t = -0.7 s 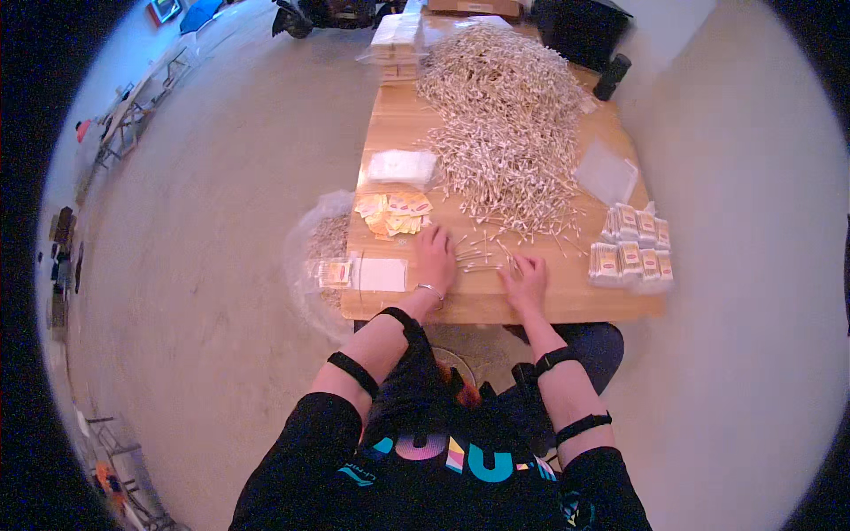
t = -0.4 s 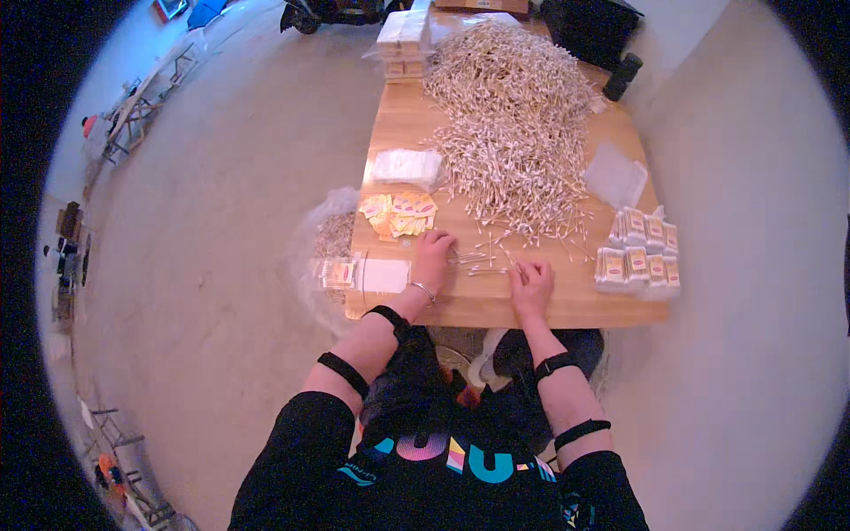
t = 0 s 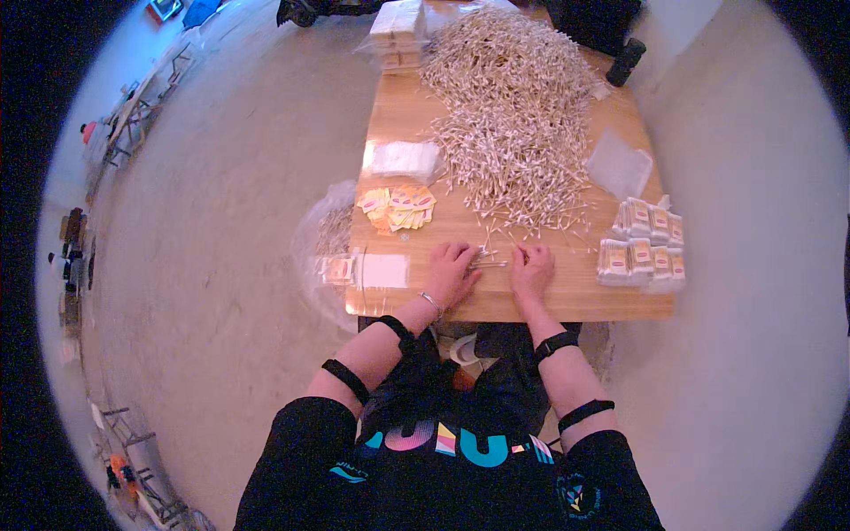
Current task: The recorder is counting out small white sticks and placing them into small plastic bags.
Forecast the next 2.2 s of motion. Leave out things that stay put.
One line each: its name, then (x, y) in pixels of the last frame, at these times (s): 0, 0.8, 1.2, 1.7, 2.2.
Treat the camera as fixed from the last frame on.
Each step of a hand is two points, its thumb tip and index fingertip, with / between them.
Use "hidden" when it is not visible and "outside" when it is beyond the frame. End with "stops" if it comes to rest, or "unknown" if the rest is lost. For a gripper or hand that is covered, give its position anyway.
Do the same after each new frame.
small bunch of cotton swabs: (487, 260) (477, 256) (485, 259) (476, 258) (467, 256)
left hand: (475, 263)/(476, 254) (473, 259)/(453, 225) (474, 272)/(473, 248) (473, 273)/(474, 245) (492, 286)/(473, 239)
right hand: (516, 250)/(520, 246) (503, 255)/(502, 240) (509, 260)/(508, 246) (481, 256)/(491, 229) (511, 258)/(518, 234)

